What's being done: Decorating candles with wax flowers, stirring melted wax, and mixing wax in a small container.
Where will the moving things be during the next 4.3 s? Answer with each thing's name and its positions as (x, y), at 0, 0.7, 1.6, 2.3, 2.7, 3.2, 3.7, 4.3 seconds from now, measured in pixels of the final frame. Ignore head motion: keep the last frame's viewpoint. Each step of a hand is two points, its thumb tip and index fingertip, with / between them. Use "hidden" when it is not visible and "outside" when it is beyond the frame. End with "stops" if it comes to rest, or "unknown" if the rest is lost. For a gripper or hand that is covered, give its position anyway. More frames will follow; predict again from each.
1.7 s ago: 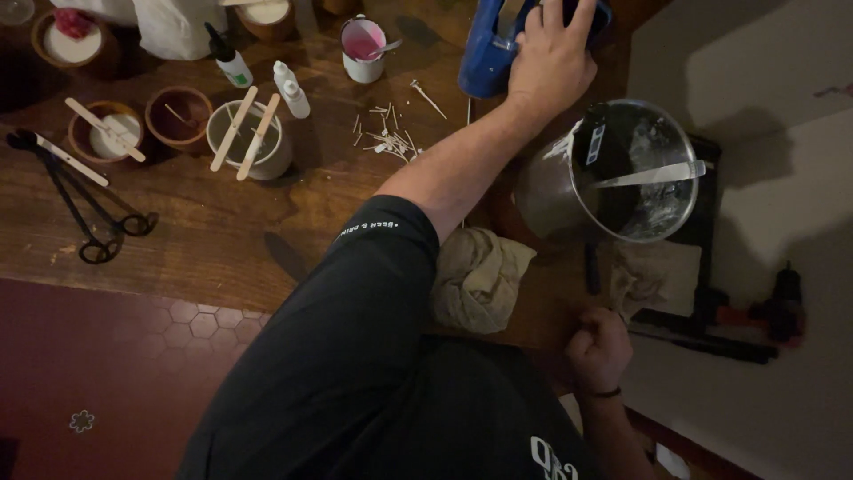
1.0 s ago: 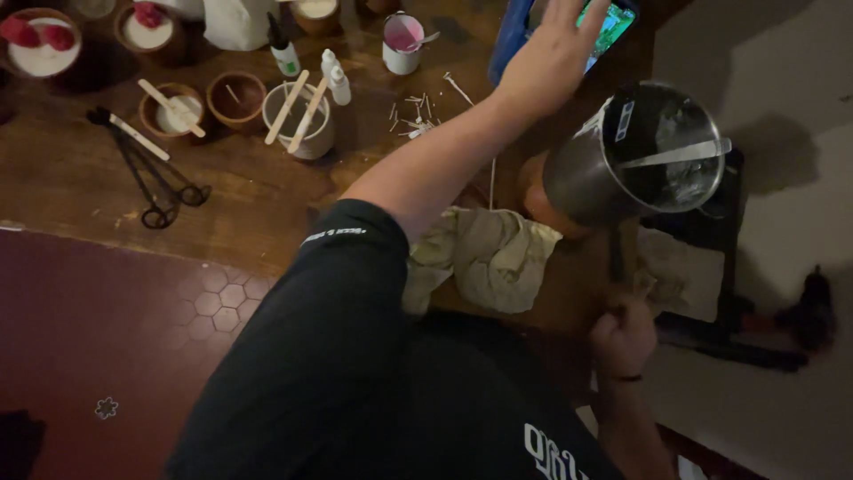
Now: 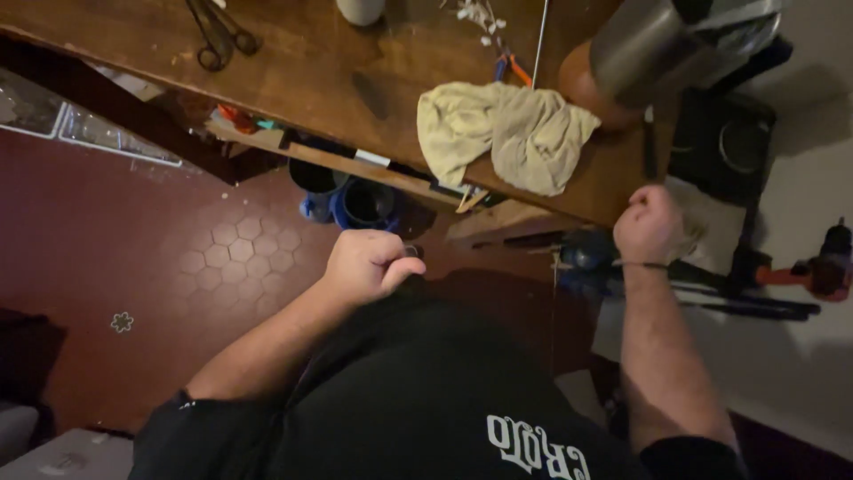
small white cup of pink wax: outside outside outside outside (440, 8) (307, 70) (311, 83) (306, 76)
small metal spoon: outside outside outside outside outside (319, 56) (320, 63) (287, 40)
left hand: (427, 266)/(397, 270) (318, 194)/(311, 196) (288, 113)/(285, 111) (286, 112)/(283, 113) (293, 113)/(300, 96) (302, 115)/(300, 30) (308, 112)/(307, 43) (305, 102)/(297, 34)
right hand: (645, 205)/(635, 203) (647, 211)/(635, 215) (524, 51)/(537, 27) outside (412, 28)/outside (294, 93)/(315, 4) (322, 57)/(331, 23) (306, 69)/(300, 59)

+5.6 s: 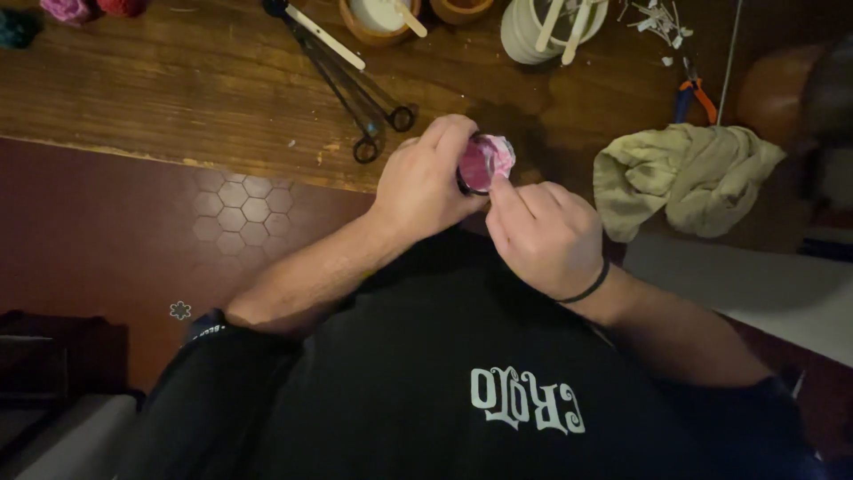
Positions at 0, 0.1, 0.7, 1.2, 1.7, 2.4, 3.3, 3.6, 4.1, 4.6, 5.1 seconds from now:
small metal spoon: (490, 167) (490, 166) (499, 153) (497, 157) (494, 157) (487, 150) (488, 149) (486, 162) (490, 170) (489, 151) (500, 179)
left hand: (486, 192)/(476, 128) (486, 192)/(476, 129) (487, 195)/(481, 132) (488, 194)/(480, 135) (487, 196)/(477, 135) (485, 188)/(472, 126) (483, 199)/(476, 133) (484, 199)/(476, 136) (484, 198)/(474, 137) (488, 199)/(470, 139) (496, 219)/(479, 107)
right hand: (498, 194)/(495, 180) (498, 193)/(492, 180) (509, 155)/(503, 169) (508, 177)/(495, 167) (504, 174)/(498, 168) (492, 171)/(488, 165) (493, 172)/(496, 177) (501, 191)/(496, 175) (497, 192)/(492, 188) (493, 179)/(497, 180) (507, 205)/(505, 189)

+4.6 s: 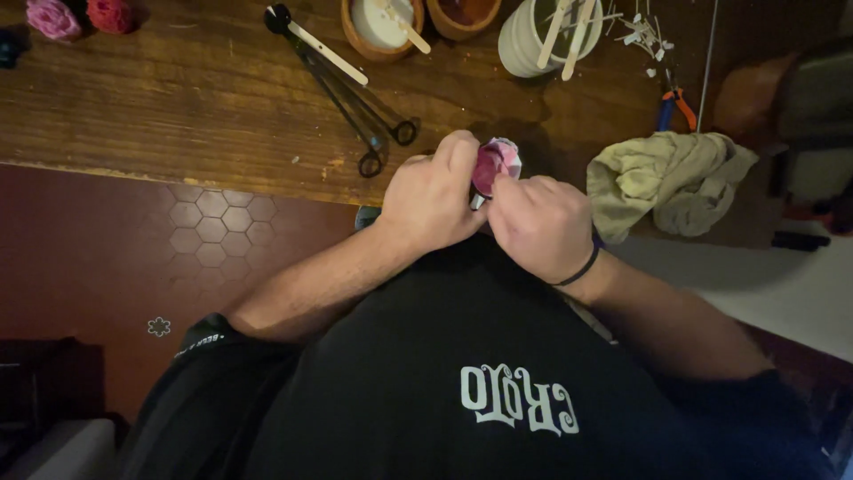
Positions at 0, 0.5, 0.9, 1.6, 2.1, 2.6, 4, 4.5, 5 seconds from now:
small white cup of pink wax: (494, 167) (504, 183) (494, 180) (489, 178) (487, 178) (486, 179) (487, 188) (498, 165) (492, 173)
small metal spoon: (498, 165) (510, 193) (510, 195) (502, 169) (513, 185) (501, 194) (504, 203) (529, 168) (539, 171)
left hand: (490, 209)/(473, 151) (500, 229)/(484, 122) (508, 245)/(487, 118) (499, 217)/(489, 149) (498, 214)/(477, 152) (495, 216)/(476, 153) (492, 227)/(487, 161) (513, 210)/(484, 120) (22, 61)/outside
right hand: (498, 191)/(502, 192) (513, 216)/(511, 201) (521, 221)/(518, 207) (505, 200)/(503, 186) (514, 209)/(508, 196) (514, 228)/(500, 212) (513, 217)/(502, 212) (520, 185)/(545, 147) (663, 181)/(681, 144)

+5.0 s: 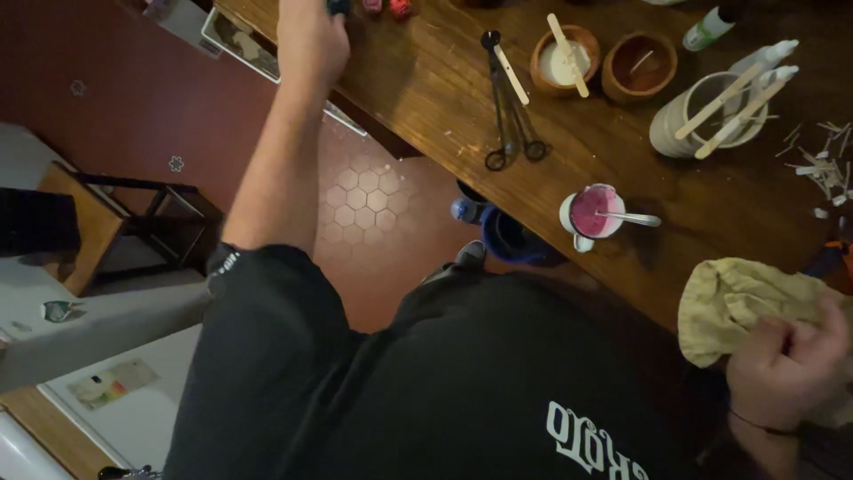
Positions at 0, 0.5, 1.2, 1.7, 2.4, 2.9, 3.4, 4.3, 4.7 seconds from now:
teal wax flower: (337, 5) (407, 67) (506, 144) (578, 199) stops
left hand: (338, 14)/outside (407, 83)/(416, 63) (689, 468)/(758, 445) (522, 222)/(509, 228) (412, 282)/(397, 269) (316, 181)/(315, 180) (279, 139)/(289, 135) (309, 149)/(309, 137) (353, 190)/(345, 175)
right hand: (783, 325)/(823, 295) (727, 307)/(760, 287) (725, 305)/(741, 287) (724, 305)/(732, 291) (725, 299)/(732, 287) (688, 261)/(673, 278) (536, 193)/(540, 194) (438, 178)/(441, 184) (553, 293)/(556, 281)

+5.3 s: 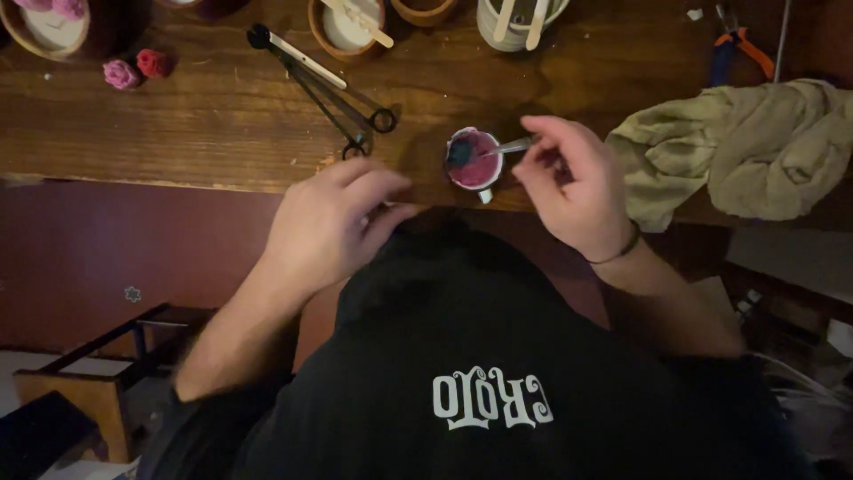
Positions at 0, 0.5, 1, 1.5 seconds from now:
left hand: (410, 213)/(403, 185) (447, 179)/(446, 154) (440, 165)/(439, 150) (457, 191)/(448, 160)
right hand: (517, 158)/(524, 120) (517, 152)/(515, 148) (531, 155)/(530, 154) (537, 152)/(528, 154)

